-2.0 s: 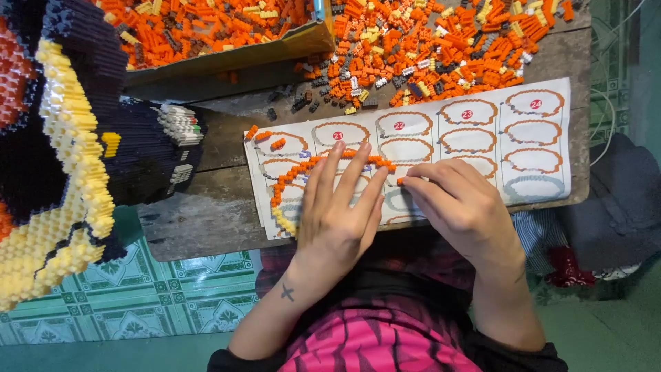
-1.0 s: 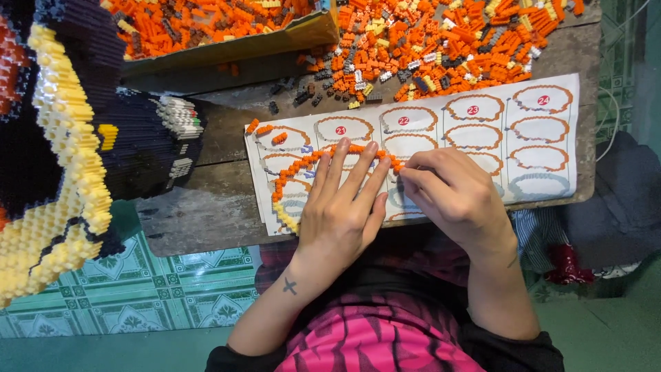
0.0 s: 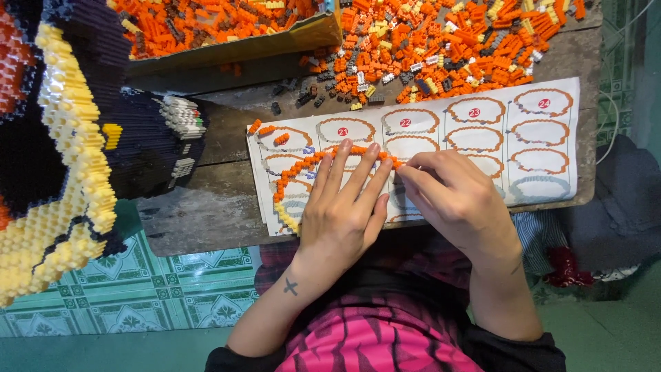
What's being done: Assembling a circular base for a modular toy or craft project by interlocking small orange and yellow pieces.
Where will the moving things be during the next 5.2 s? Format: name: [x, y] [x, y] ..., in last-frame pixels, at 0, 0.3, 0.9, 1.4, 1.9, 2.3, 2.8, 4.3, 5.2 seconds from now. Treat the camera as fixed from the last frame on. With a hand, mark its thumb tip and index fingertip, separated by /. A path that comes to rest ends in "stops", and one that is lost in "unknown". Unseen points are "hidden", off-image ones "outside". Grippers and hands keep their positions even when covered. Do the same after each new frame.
curved orange and yellow brick strip: [285, 177] [286, 176] [281, 178] [368, 167] [372, 168] [371, 167] [371, 166] [282, 178] [282, 182]
small orange brick: [399, 165] [399, 165] [394, 171] [391, 179] [394, 179] [393, 179] [390, 176] [394, 175] [395, 177]
left hand: [386, 195]/[390, 162] [386, 195]/[390, 162] [382, 193]/[386, 167] [360, 143]/[367, 125] [370, 74]/[383, 84] [381, 61]/[384, 73] [368, 64]/[384, 74] [380, 226]/[379, 213] unknown
right hand: [409, 167]/[402, 171] [408, 169]/[401, 172] [406, 175]/[398, 177] [407, 186]/[398, 187] [407, 189]/[400, 186] [405, 189]/[399, 186] [405, 183]/[397, 180] [385, 217]/[387, 216] [408, 185]/[409, 184]

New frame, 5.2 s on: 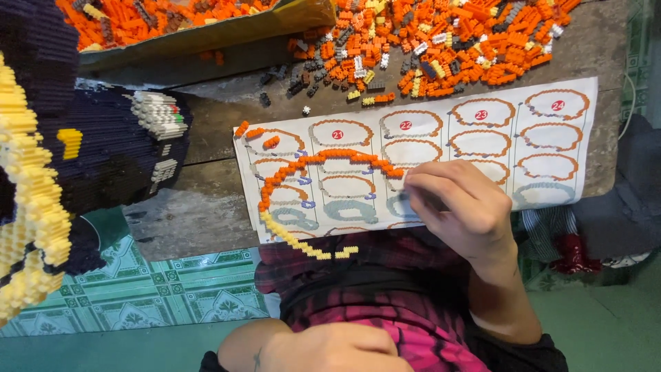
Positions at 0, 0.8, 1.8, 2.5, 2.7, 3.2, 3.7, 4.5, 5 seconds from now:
curved orange and yellow brick strip: [271, 183] [270, 181] [270, 182] [267, 181] [321, 154] [268, 184] stops
small orange ridged brick: [384, 98] [384, 98] [384, 98] [384, 98] [384, 98] [384, 98] [383, 98] [423, 192] [432, 204]
right hand: [410, 181]/[410, 181] [412, 177]/[393, 170] [410, 180]/[402, 175] [410, 178]/[405, 175] [416, 176]/[406, 176] [439, 161]/[429, 160] [436, 154]/[429, 153] [422, 184]/[425, 173] [423, 197]/[433, 198]

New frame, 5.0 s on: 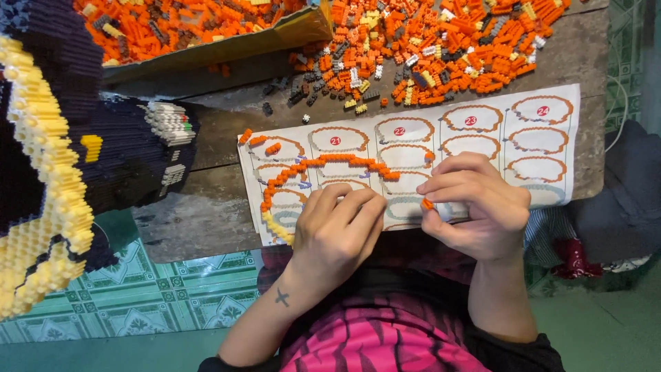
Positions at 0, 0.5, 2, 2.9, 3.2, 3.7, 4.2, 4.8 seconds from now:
curved orange and yellow brick strip: [273, 185] [273, 185] [273, 185] [329, 273] [330, 273] [327, 275] stops
small orange ridged brick: [428, 205] [421, 197] [408, 191] [389, 171] stops
left hand: [385, 201]/[385, 199] [376, 199]/[380, 197] [380, 205]/[385, 196] [366, 203]/[373, 180] [366, 203]/[373, 180] [365, 204]/[374, 181] [365, 200]/[372, 178] [354, 195]/[375, 177]
right hand: [418, 198]/[428, 199] [413, 193]/[423, 207] [409, 192]/[404, 198] [394, 175]/[400, 179] [394, 175]/[397, 179] [393, 174]/[396, 179] [399, 175]/[399, 180] [397, 180]/[404, 187]

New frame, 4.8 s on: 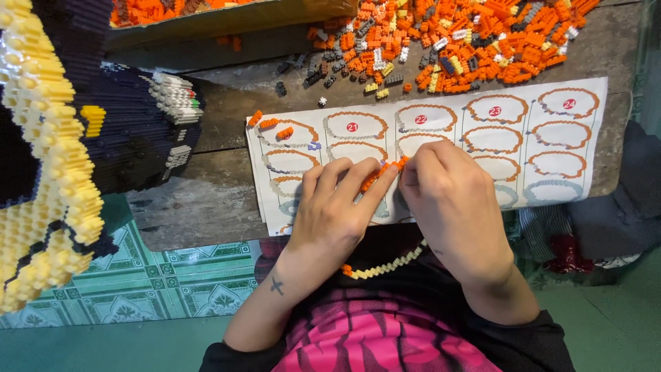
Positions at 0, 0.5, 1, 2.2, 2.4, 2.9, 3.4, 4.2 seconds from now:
curved orange and yellow brick strip: [347, 271] [345, 258] [344, 268] [266, 178] [267, 176] [262, 179] stops
short orange brick: [448, 146] [446, 147] hidden hidden hidden hidden [393, 163] [388, 160]
small orange ridged brick: [404, 161] [400, 169] [402, 171] [390, 160] [390, 160] [388, 159] hidden hidden
left hand: [370, 185]/[393, 167] [372, 180]/[387, 167] [363, 186]/[385, 164] [362, 163]/[372, 148] [358, 180]/[376, 159] [369, 186]/[382, 158] stops
right hand: [413, 170]/[422, 178] [448, 152]/[452, 139] [398, 263]/[399, 258] [429, 183]/[430, 179] [424, 167]/[427, 166] [416, 165]/[416, 162] [396, 171]/[402, 170] [396, 165]/[391, 165]

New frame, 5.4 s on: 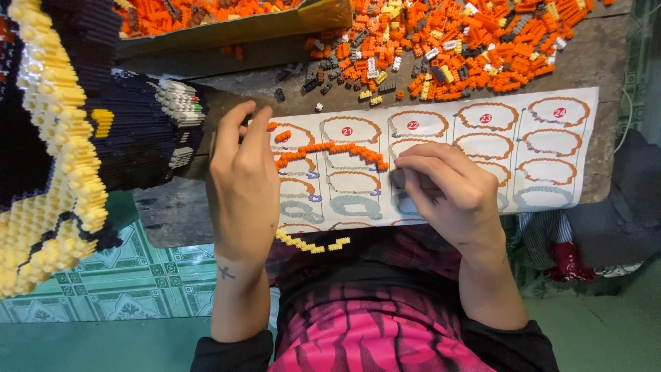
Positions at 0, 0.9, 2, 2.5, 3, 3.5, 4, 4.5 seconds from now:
curved orange and yellow brick strip: [281, 162] [281, 162] [260, 182] [269, 217] [324, 264] [319, 267] [302, 229] [357, 253]
small orange ridged brick: [270, 127] [413, 223] [394, 170] [393, 168] [387, 167] [386, 166] [383, 164] hidden
small orange ridged brick: [282, 136] [282, 136] [282, 136] [282, 136] [282, 136] [282, 136] [329, 163] [382, 193]
left hand: [260, 136]/[267, 111] [386, 237]/[390, 219] [359, 190]/[373, 173] [355, 174]/[369, 160] [356, 176]/[370, 161] [356, 177]/[369, 163] [317, 154]/[320, 136] [370, 211]/[377, 199]
right hand: [408, 163]/[402, 163] [408, 219]/[409, 213] [400, 172]/[401, 171] [394, 171]/[397, 172] [388, 171]/[392, 173] [390, 169]/[391, 171] [399, 172]/[389, 174] [399, 195]/[387, 186]

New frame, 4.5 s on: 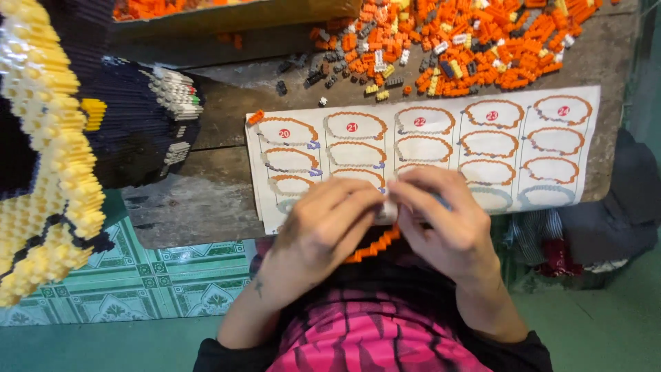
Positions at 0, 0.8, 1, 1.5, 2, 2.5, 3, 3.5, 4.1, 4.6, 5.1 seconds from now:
curved orange and yellow brick strip: [364, 253] [388, 264] [377, 303] [304, 213] [311, 226] [306, 242] [300, 248] [297, 248] [295, 249] [309, 214] [317, 253]
small orange ridged brick: [388, 190] [429, 201] [442, 185] [441, 169] [437, 149] [425, 145] [413, 141] [378, 160] [372, 160] [384, 161] [413, 196]
left hand: [377, 209]/[384, 197] [381, 275]/[379, 265] [364, 305]/[373, 289] [315, 145]/[319, 137] [316, 151]/[326, 119] [325, 168]/[345, 137] [342, 175]/[358, 153] [349, 181]/[362, 157] [347, 180]/[360, 156] [305, 214]/[299, 210] [306, 261]/[306, 258]
right hand: [405, 193]/[393, 183] [428, 201]/[429, 188] [442, 185]/[444, 175] [449, 171]/[447, 162] [448, 154]/[441, 138] [427, 148]/[423, 140] [419, 144]/[420, 141] [382, 163]/[386, 159] [384, 158]/[379, 159] [387, 167]/[383, 155] [417, 196]/[411, 189]

